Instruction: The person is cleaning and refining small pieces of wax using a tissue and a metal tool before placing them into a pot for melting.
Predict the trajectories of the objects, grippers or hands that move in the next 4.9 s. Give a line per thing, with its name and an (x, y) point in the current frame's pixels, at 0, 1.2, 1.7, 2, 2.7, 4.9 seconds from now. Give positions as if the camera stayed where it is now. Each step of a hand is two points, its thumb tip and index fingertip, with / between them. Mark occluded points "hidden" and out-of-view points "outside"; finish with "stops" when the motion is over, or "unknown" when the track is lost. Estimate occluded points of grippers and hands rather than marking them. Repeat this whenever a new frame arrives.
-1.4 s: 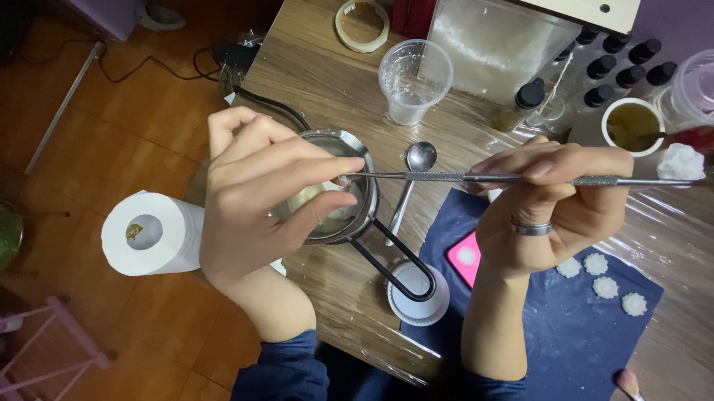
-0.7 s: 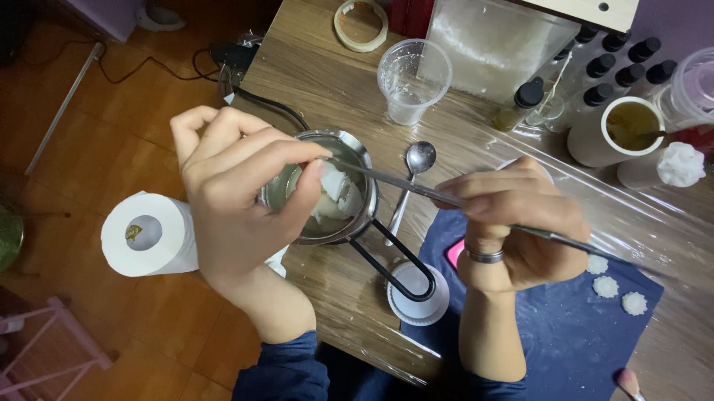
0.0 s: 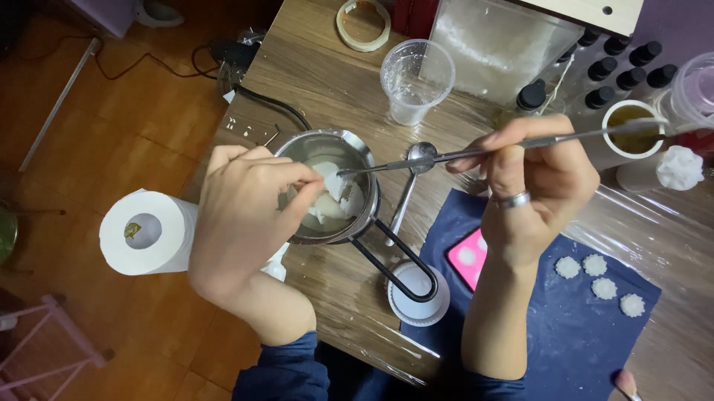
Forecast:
thin metal sculpting tool: (508, 147) (525, 167) (438, 215) (414, 228) hidden hidden
steel melting pot with black handle: (324, 187) (324, 187) (324, 187) (319, 190) (422, 194) hidden
left hand: (321, 178)/(319, 197) (325, 172)/(335, 206) (303, 165)/(316, 159) (265, 175)/(304, 167) (280, 188)/(263, 213) (370, 299)/(358, 286)
right hand: (505, 142)/(489, 141) (522, 166)/(512, 158) (463, 189)/(461, 181) (377, 256)/(394, 232) (481, 300)/(477, 264) unknown

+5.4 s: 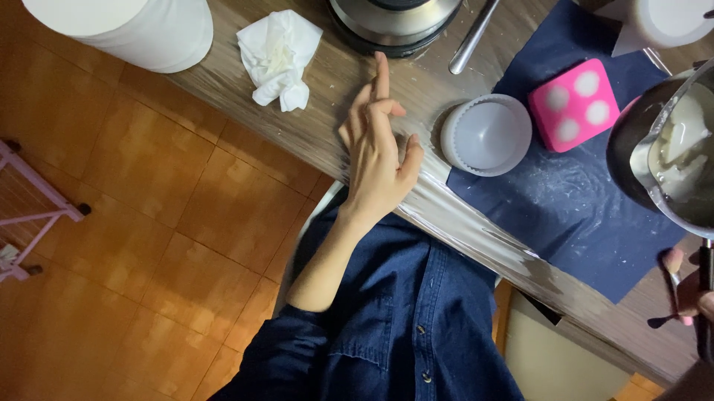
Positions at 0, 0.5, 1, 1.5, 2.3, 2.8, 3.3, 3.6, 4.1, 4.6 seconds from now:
thin metal sculpting tool: hidden (672, 308) (669, 275) (664, 229) (656, 223) (693, 229) outside outside outside outside
steel melting pot with black handle: hidden (670, 141) (700, 114) (664, 104) (653, 95) (692, 97) outside outside outside outside
empty translucent round silicone mold: (486, 135) (486, 135) (486, 135) (486, 135) (486, 135) (486, 135) (527, 136) outside outside outside
left hand: (412, 146)/(400, 126) (413, 144)/(400, 122) (412, 133)/(426, 108) (497, 205)/(472, 109) (484, 175)/(456, 97) (499, 182)/(477, 88) (532, 167)/(551, 74) (713, 186)/outside outside outside

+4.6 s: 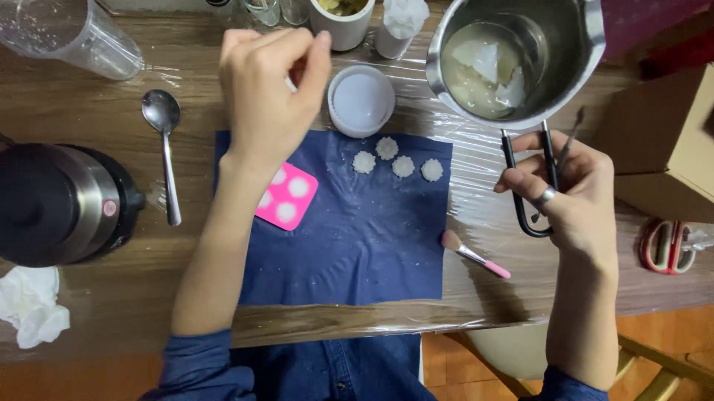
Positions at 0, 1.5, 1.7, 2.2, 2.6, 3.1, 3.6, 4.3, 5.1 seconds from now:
thin metal sculpting tool: (562, 156) (475, 158) (476, 158) (475, 156) (471, 143) (469, 151) (474, 152) (481, 148) (489, 143)
steel melting pot with black handle: (513, 56) (436, 49) (438, 50) (436, 49) (432, 46) (428, 49) (433, 55) (444, 56) (456, 57)
crumpled white tissue: (31, 304) (31, 304) (31, 304) (31, 304) (31, 304) (31, 304) (31, 304) outside (10, 217)
left hand: (323, 34)/(300, 84) (240, 89)/(255, 103) (242, 91)/(258, 103) (260, 90)/(269, 105) (258, 87)/(267, 101) (254, 152)/(268, 147) outside outside outside
right hand: (505, 175)/(512, 150) (431, 164)/(445, 149) (433, 166)/(447, 150) (433, 164)/(446, 151) stops

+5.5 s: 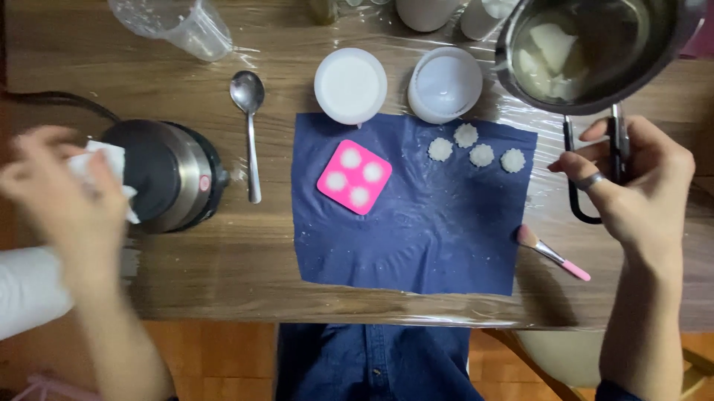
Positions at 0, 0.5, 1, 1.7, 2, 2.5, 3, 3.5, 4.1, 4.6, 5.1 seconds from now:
thin metal sculpting tool: (621, 143) (608, 158) (615, 149) (690, 160) (695, 170) (675, 187) (650, 200) (656, 207) (652, 213) (642, 212) (636, 212)
steel melting pot with black handle: (594, 42) (585, 47) (591, 42) (677, 42) (684, 58) (657, 82) (623, 100) (628, 107) (621, 107) (606, 104) (597, 107)
empty translucent round silicone mold: (444, 85) (444, 85) (444, 85) (452, 83) (468, 91) (425, 183) (405, 263) (413, 282) (382, 272) (379, 285) (369, 282)
crumpled white tissue: (103, 178) (110, 189) (177, 265) (160, 253) stops
left hand: (88, 158)/(66, 143) (90, 175)/(68, 157) (213, 238)/(193, 237) (465, 114)/(456, 34) (478, 131)/(484, 28) (414, 229)/(442, 113) (394, 296)/(425, 227) (410, 330)/(412, 221) (396, 316)/(361, 242) (376, 317)/(346, 238) (365, 313)/(346, 244)
right hand: (560, 156)/(583, 143) (555, 167)/(577, 151) (560, 161)/(579, 147) (619, 170)/(641, 157) (626, 176)/(648, 164) (607, 193)/(628, 181) (585, 207)/(606, 194) (589, 212)/(611, 199) (585, 215)/(611, 204) (580, 214)/(607, 202) (576, 214)/(599, 202)

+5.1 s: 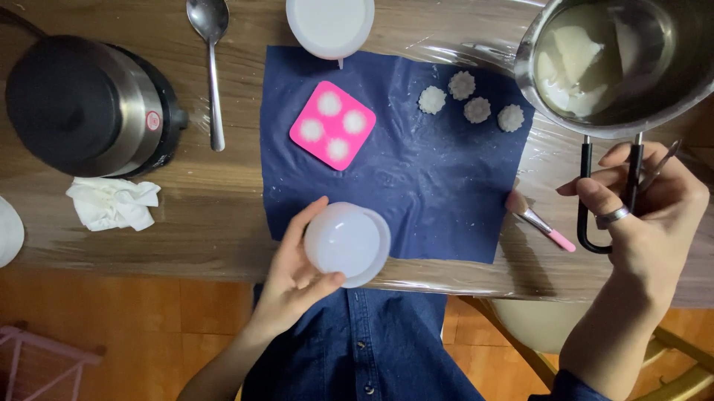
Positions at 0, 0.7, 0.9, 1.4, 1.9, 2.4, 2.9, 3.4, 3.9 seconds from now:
thin metal sculpting tool: (648, 179) (642, 204) (647, 207) (640, 203) (657, 198) (658, 201) (639, 258) (619, 319) (651, 321)
steel melting pot with black handle: (625, 53) (611, 75) (614, 77) (599, 75) (594, 81) (588, 81) (564, 125) (547, 160) (568, 150)
empty translucent round silicone mold: (347, 244) (365, 240) (367, 254) (360, 252) (376, 279) (379, 246) (383, 214) (381, 234) (381, 254)
left hand: (340, 277)/(324, 202) (323, 226)/(370, 209) (326, 243)/(388, 217) (304, 245)/(376, 208) (336, 243)/(409, 237) (328, 224)/(398, 205) (333, 199)/(374, 165) (328, 216)/(374, 180) (324, 235)/(371, 197)
right hand: (581, 179)/(608, 167) (566, 209)/(594, 186) (569, 210)/(597, 186) (564, 208)/(592, 183) (568, 210)/(598, 186) (564, 215)/(592, 190) (549, 295)/(565, 260) (539, 322)/(555, 288) (562, 326)/(579, 288)

